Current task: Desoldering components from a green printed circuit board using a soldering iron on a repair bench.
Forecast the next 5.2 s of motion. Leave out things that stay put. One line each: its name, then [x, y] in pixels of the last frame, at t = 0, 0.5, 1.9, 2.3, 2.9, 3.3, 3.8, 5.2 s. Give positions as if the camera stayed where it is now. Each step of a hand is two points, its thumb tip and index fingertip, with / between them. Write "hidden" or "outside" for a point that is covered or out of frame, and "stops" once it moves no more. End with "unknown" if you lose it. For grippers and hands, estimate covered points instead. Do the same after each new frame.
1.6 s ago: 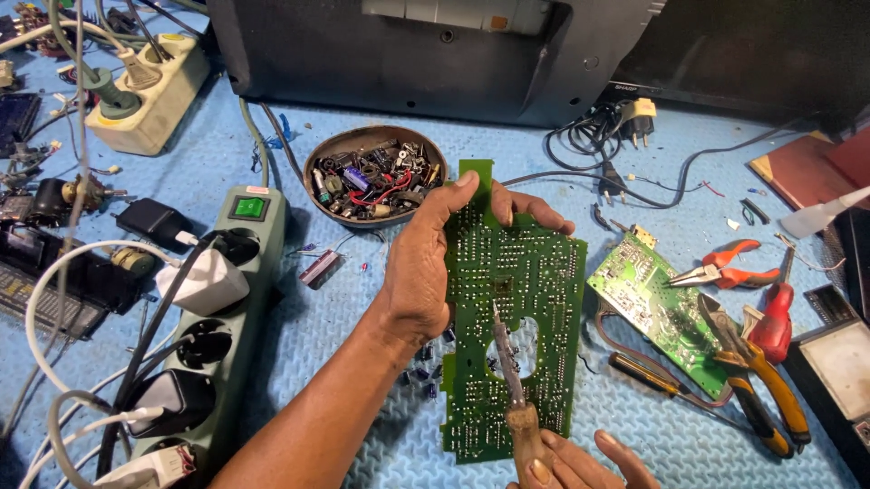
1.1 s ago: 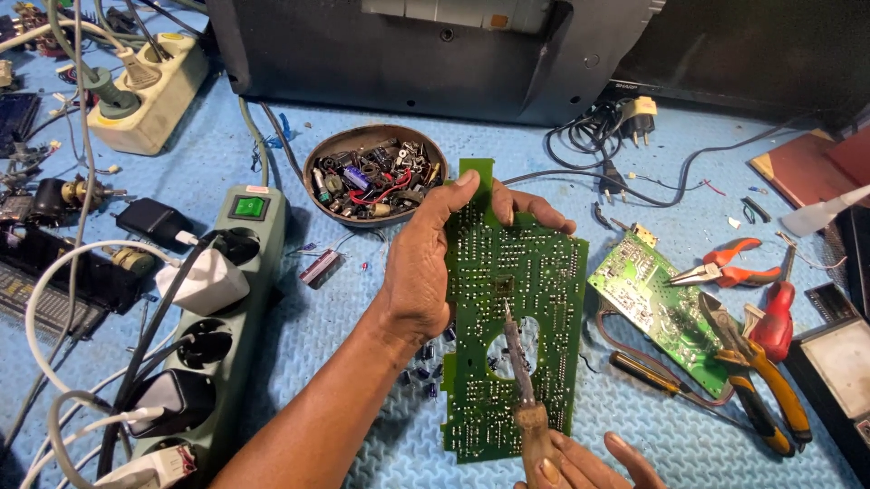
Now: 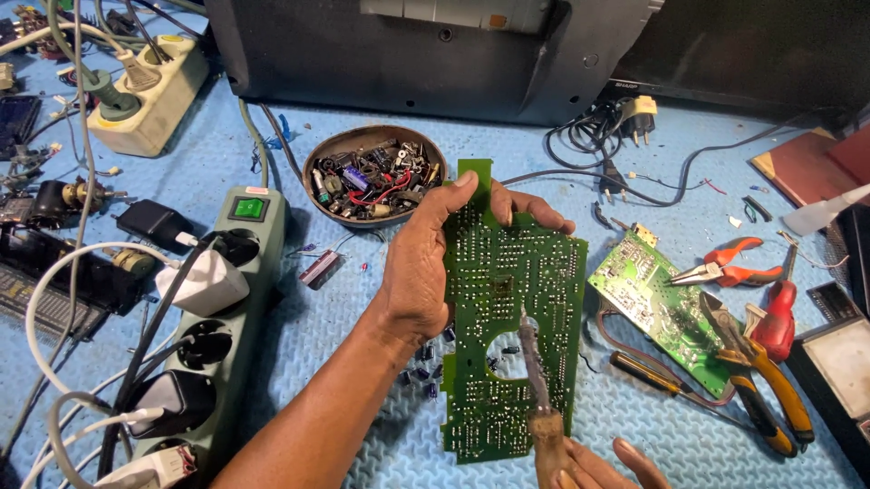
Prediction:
soldering iron with wooden handle: [545, 414] [532, 413] [519, 410] [516, 410] [514, 410] [512, 411] [533, 408] [514, 401]
right hand: [618, 438]/[553, 439] [551, 475]/[538, 444] [525, 464]/[518, 444] outside/[535, 455] [519, 485]/[533, 451] outside/[524, 454] [545, 467]/[537, 444] [512, 483]/[531, 449]

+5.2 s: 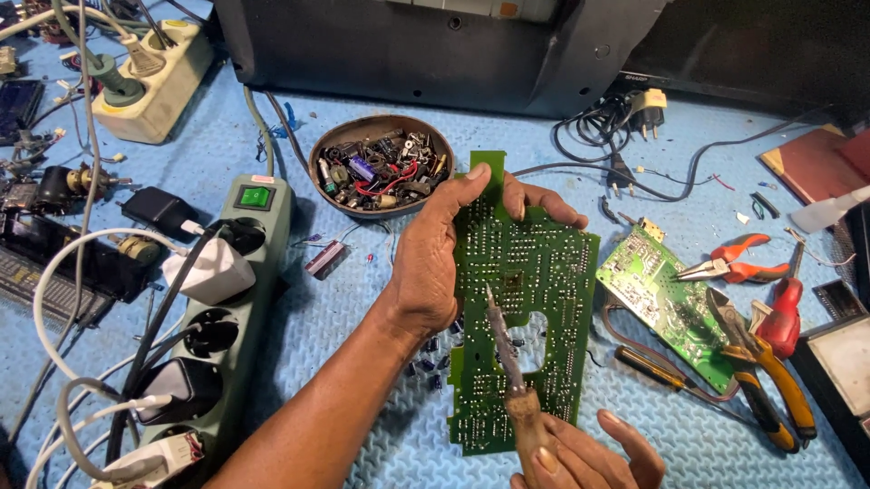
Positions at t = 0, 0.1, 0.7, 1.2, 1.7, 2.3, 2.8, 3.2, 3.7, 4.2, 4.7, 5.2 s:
large green circuit board with cutout: [522, 302] [522, 303] [517, 302] [520, 302] [519, 301] [522, 301] [523, 302] [524, 301] [522, 302] [524, 299] [552, 296] [579, 317]
soldering iron with wooden handle: [521, 394] [535, 396] [521, 380] [516, 379] [515, 379] [533, 374] [531, 373] [534, 372] [598, 410] [722, 390] [729, 399] [738, 412]
left hand: [482, 172]/[509, 218] [482, 172]/[508, 216] [462, 158]/[510, 216] [462, 156]/[509, 217] [463, 157]/[511, 216] [465, 159]/[511, 218] [465, 159]/[510, 217] [467, 158]/[511, 217] [464, 155]/[516, 214] [463, 148]/[514, 210] [484, 155]/[550, 207] [527, 201]/[588, 215]
right hand: [518, 475]/[537, 442] [527, 479]/[544, 442] [519, 463]/[541, 429] [515, 459]/[533, 427] [517, 460]/[534, 431] [536, 458]/[555, 432] [533, 454]/[550, 433] [535, 454]/[554, 434] [596, 420]/[640, 421] [683, 479]/[673, 386] [678, 444]/[693, 383] [664, 466]/[697, 430]

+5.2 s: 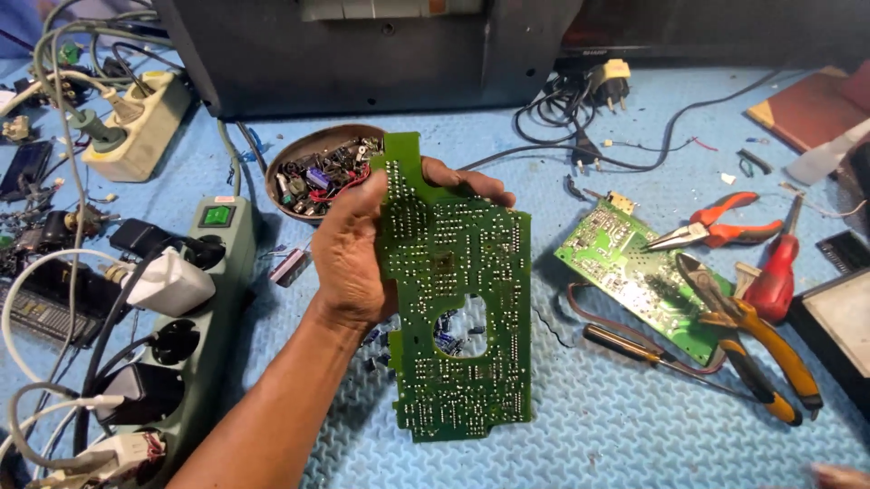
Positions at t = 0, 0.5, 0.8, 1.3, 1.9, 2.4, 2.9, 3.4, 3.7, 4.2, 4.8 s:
large green circuit board with cutout: [454, 285] [468, 390] outside [534, 409] [487, 381] [452, 367] stops
soldering iron with wooden handle: [699, 381] [692, 394] [686, 385] [666, 467] [630, 445] [571, 440] [556, 427] stops
left hand: [383, 176]/[449, 183] [349, 238]/[454, 247] [274, 318]/[443, 356] [473, 281]/[534, 305] [423, 281]/[465, 284] [381, 287]/[449, 272] [375, 295]/[442, 284] [377, 301]/[443, 286] stops
right hand: [636, 449]/[660, 406] [698, 483]/[726, 458] [695, 488]/[721, 445] outside/[659, 465] [629, 474]/[604, 444] [589, 453]/[570, 453] outside/[573, 461] outside/[574, 466] outside/[578, 461] outside/[573, 455] outside/[577, 455]

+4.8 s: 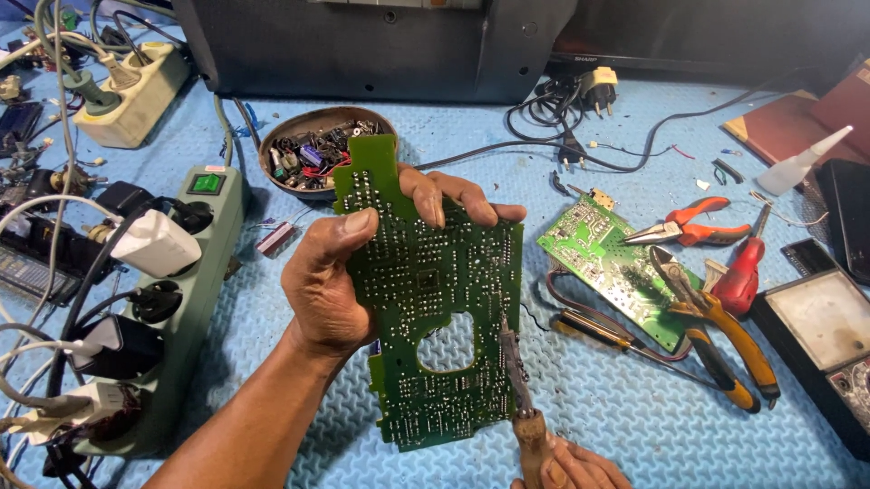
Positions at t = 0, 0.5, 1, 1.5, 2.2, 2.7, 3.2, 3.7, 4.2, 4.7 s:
left hand: [367, 226]/[430, 222] [365, 224]/[430, 224] [365, 217]/[428, 220] [364, 210]/[427, 219] [361, 212]/[425, 217] [364, 212]/[431, 219] [365, 212]/[430, 218] [363, 212]/[427, 219] [364, 213]/[428, 220] [358, 206]/[424, 216]
right hand: [519, 479]/[551, 442] [536, 474]/[550, 441] [531, 483]/[551, 445] [519, 479]/[552, 447] [521, 473]/[553, 448] [517, 483]/[548, 445] [516, 483]/[539, 455] [517, 481]/[543, 457] [523, 483]/[546, 451] [524, 484]/[550, 448]

